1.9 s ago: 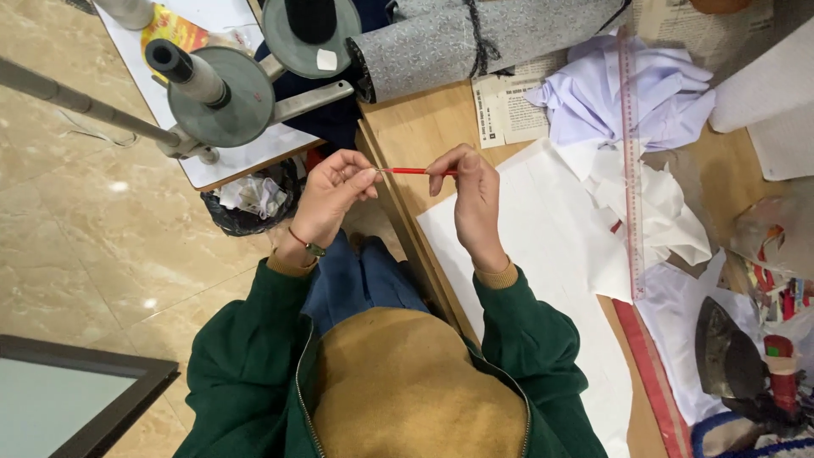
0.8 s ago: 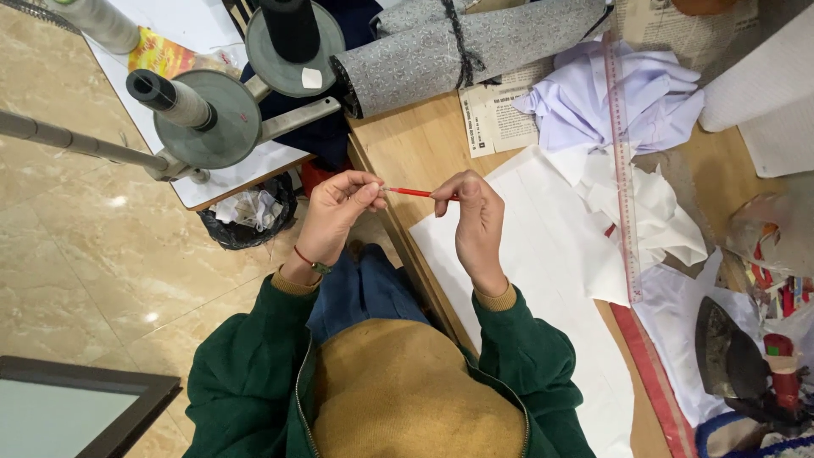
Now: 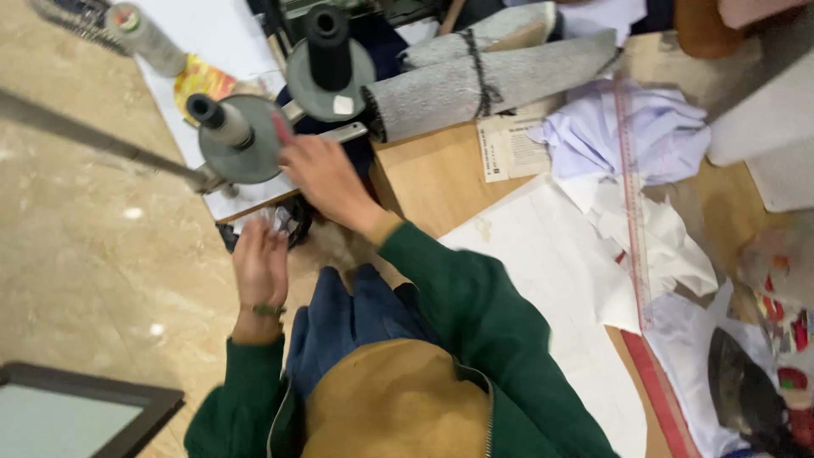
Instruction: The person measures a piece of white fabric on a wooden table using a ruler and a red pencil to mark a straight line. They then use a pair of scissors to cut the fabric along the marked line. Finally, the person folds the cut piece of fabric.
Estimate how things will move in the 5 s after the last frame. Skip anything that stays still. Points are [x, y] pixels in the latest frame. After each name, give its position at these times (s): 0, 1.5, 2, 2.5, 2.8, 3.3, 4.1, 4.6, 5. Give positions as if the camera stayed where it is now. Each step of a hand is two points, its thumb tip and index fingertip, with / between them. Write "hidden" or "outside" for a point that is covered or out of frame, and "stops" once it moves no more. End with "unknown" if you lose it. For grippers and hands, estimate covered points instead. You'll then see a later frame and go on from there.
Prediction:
right hand: [281, 163]/[285, 160] outside outside outside outside outside outside outside/[666, 448] outside/[669, 452]

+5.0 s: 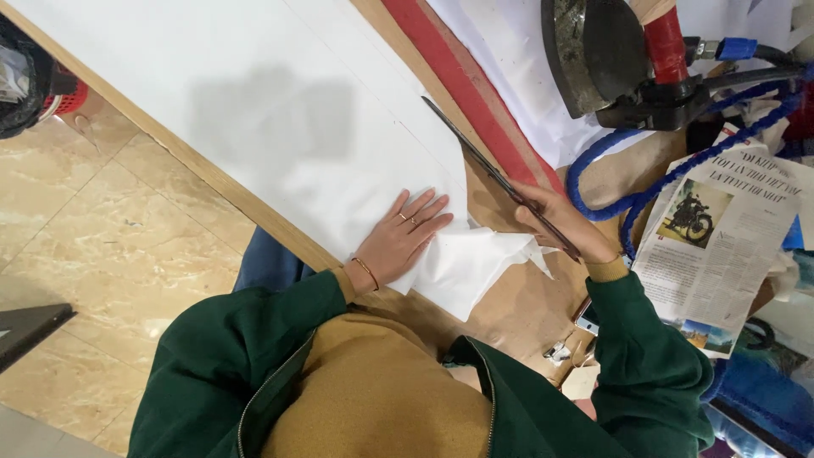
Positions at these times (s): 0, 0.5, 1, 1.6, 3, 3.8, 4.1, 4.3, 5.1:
large dark tailor's scissors: [504, 184] [470, 144] [467, 145] [439, 112] [385, 51] outside outside outside outside
left hand: [435, 235]/[455, 217] [436, 237]/[456, 220] [437, 238]/[454, 221] [435, 239]/[453, 223] [437, 244]/[447, 226] [273, 37]/[293, 18] outside outside outside
right hand: [510, 209]/[504, 176] [484, 172]/[468, 137] [468, 171]/[467, 137] [442, 134]/[438, 108] [384, 67]/[382, 57] [322, 2]/outside outside outside outside

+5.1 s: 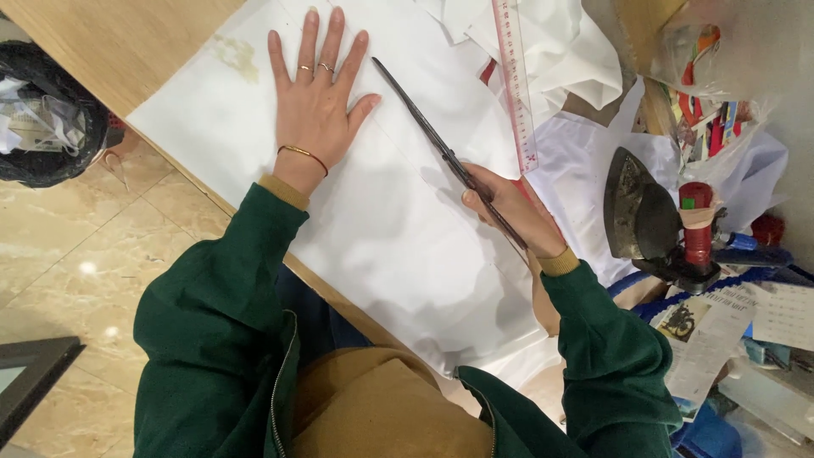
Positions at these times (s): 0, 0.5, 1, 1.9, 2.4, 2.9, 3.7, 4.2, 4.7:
large dark tailor's scissors: [450, 156] [426, 127] [420, 122] [397, 94] [383, 77] [423, 102] [543, 343] [539, 388] [573, 403]
large white fabric piece: [362, 197] [362, 197] [362, 197] [362, 197] [362, 197] [362, 197] [362, 197] [362, 197] [360, 232]
left hand: [384, 92]/[366, 29] [379, 84]/[333, 17] [377, 84]/[331, 18] [377, 81]/[326, 14] [377, 82]/[326, 14] [377, 83]/[329, 15] [477, 328]/[482, 292] [480, 347]/[478, 314] [502, 339]/[502, 331]
right hand: [462, 189]/[451, 164] [437, 160]/[420, 143] [430, 154]/[417, 140] [403, 119]/[392, 124] [391, 103]/[385, 112] [430, 154]/[422, 132] [528, 363]/[538, 346] [532, 415]/[535, 390] [603, 434]/[563, 409]

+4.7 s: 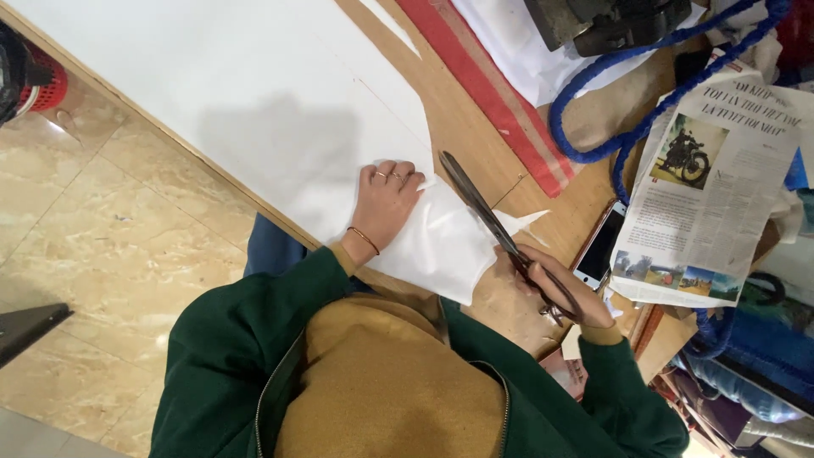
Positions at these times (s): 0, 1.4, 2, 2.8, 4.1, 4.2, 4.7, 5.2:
large dark tailor's scissors: [501, 234] [469, 197] [446, 174] [411, 138] [345, 69] [341, 68] [303, 28] outside
large white fabric piece: [267, 114] [282, 131] [276, 127] [248, 108] [200, 65] [194, 64] [167, 38] [141, 10]
left hand: [421, 190]/[419, 179] [416, 185]/[422, 184] [417, 187]/[423, 184] [414, 187]/[419, 181] [405, 182]/[408, 174] [404, 180]/[407, 172] [405, 181]/[408, 172] [410, 188]/[416, 180]
right hand: [538, 259]/[496, 253] [475, 226]/[467, 197] [457, 196]/[444, 181] [422, 165]/[413, 152] [356, 94]/[355, 95] [356, 92]/[353, 96] [307, 51]/[319, 60] outside/[284, 27]

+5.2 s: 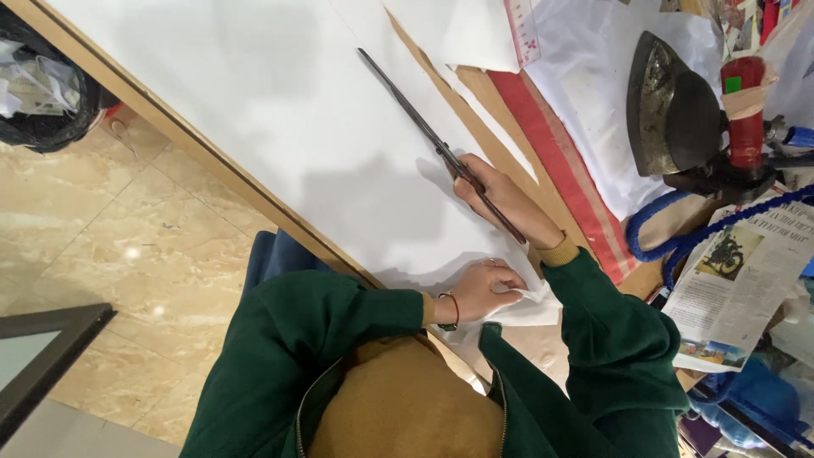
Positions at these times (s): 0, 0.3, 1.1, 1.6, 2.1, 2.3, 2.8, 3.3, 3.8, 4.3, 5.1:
large dark tailor's scissors: [444, 150] [437, 142] [437, 151] [412, 113] [383, 74] [378, 68] [373, 70] [337, 28] [323, 19] outside outside
large white fabric piece: [318, 140] [306, 131] [300, 126] [301, 123] [286, 104] stops
left hand: [521, 296]/[526, 288] [522, 298]/[526, 288] [522, 299]/[524, 291] [523, 297]/[526, 289] [488, 304]/[491, 289] [407, 219]/[417, 208] outside outside outside stops
right hand: [449, 174]/[448, 174] [437, 168]/[443, 160] [443, 175]/[443, 174] [419, 135]/[422, 141] [385, 98]/[397, 107] [378, 88]/[393, 96] [377, 101]/[385, 105] [340, 62]/[366, 84] [324, 43]/[360, 77] [297, 12]/[340, 46] outside/[326, 32]

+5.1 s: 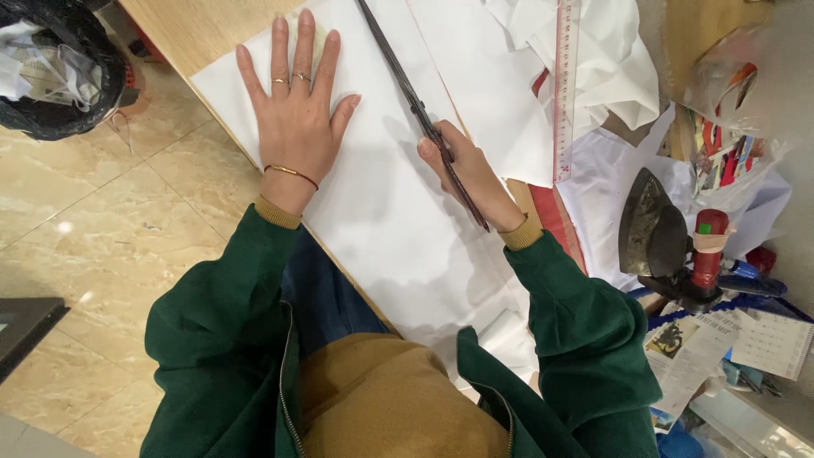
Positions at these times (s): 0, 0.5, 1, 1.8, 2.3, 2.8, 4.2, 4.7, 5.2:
large dark tailor's scissors: [418, 109] [419, 105] [532, 326] [554, 397] [549, 401] [549, 401] [549, 401] [549, 401] [563, 402]
large white fabric piece: [375, 191] [375, 191] [400, 215] [460, 327] [455, 301] [456, 61] outside hidden hidden
white fabric offcut with thin tail: [490, 102] [490, 102] [490, 102] [490, 102] [490, 102] [490, 102] [504, 47] [526, 107] [526, 107]
left hand: [363, 91]/[335, 28] [362, 88]/[338, 27] [370, 108]/[351, 48] [432, 273]/[450, 267] [461, 327]/[466, 288] [506, 52]/[498, 5] outside [474, 193]/[495, 150] unknown
right hand: [419, 136]/[434, 156] [419, 138]/[447, 155] [513, 358]/[540, 349] [537, 417]/[557, 418] [450, 323]/[456, 316] [488, 236]/[509, 217] [542, 191]/[574, 198] [524, 394]/[542, 411] [544, 403]/[555, 408]

